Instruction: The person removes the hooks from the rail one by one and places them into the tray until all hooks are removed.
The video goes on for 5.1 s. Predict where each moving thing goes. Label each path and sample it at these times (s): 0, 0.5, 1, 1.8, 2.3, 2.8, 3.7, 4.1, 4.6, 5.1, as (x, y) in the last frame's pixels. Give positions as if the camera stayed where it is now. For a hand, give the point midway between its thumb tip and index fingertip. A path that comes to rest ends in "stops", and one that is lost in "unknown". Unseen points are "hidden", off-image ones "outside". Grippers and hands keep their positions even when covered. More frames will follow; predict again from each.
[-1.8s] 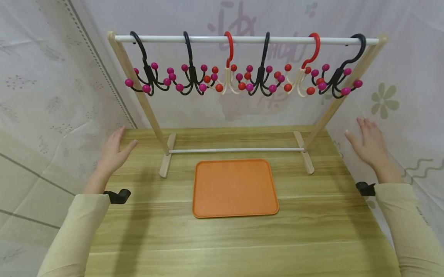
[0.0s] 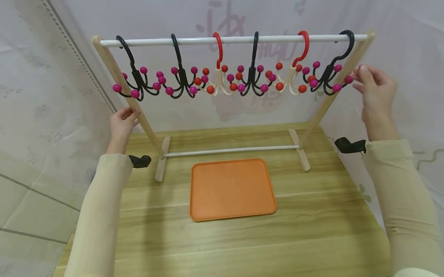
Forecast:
black hook with pink balls: (327, 72) (328, 72) (328, 72) (331, 72) (341, 64) (342, 76) (305, 131) (280, 145) (253, 157) (229, 167)
right hand: (356, 65) (349, 43) (345, 42) (347, 41) (363, 29) (369, 45) (319, 116) (288, 133) (259, 148) (230, 159)

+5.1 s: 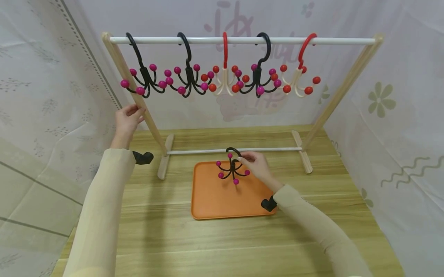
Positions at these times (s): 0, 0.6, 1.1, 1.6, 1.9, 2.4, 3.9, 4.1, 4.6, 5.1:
black hook with pink balls: (232, 166) (216, 170) (210, 172) stops
right hand: (233, 158) (214, 163) (208, 166) (205, 167) (205, 168) (204, 169) (272, 98) (281, 86) (304, 57) (303, 45)

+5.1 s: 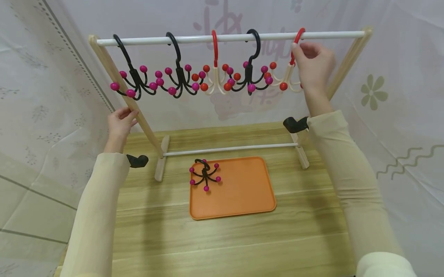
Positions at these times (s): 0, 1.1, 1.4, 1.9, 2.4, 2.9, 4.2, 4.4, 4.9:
red and cream hook: (289, 72) (293, 72) (296, 73) (299, 67) (311, 64) (300, 93) (241, 160) (237, 164) (230, 167)
right hand: (291, 41) (302, 40) (308, 35) (316, 29) (334, 23) (318, 57) (241, 145) (236, 149) (227, 153)

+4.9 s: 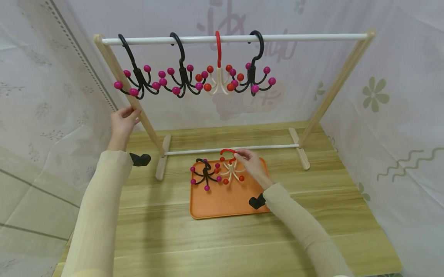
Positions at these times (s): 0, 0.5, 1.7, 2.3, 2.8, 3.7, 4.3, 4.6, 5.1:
black hook with pink balls: (251, 75) (251, 75) (251, 75) (251, 75) (251, 75) (252, 74) (253, 75) (256, 71) (265, 66)
right hand: (229, 154) (225, 159) (235, 153) (256, 111) (272, 67) (257, 47) (255, 44) (259, 38) (273, 32)

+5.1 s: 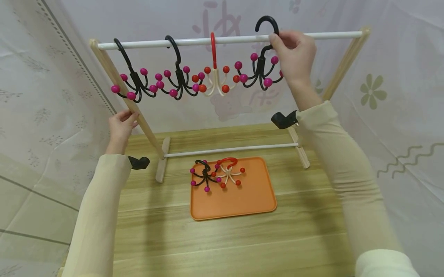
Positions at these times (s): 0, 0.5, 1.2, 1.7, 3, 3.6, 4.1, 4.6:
black hook with pink balls: (260, 66) (264, 82) (264, 126) (259, 154) (252, 171) stops
right hand: (267, 33) (272, 52) (269, 108) (261, 141) (252, 162) (253, 162) (260, 139) (252, 87)

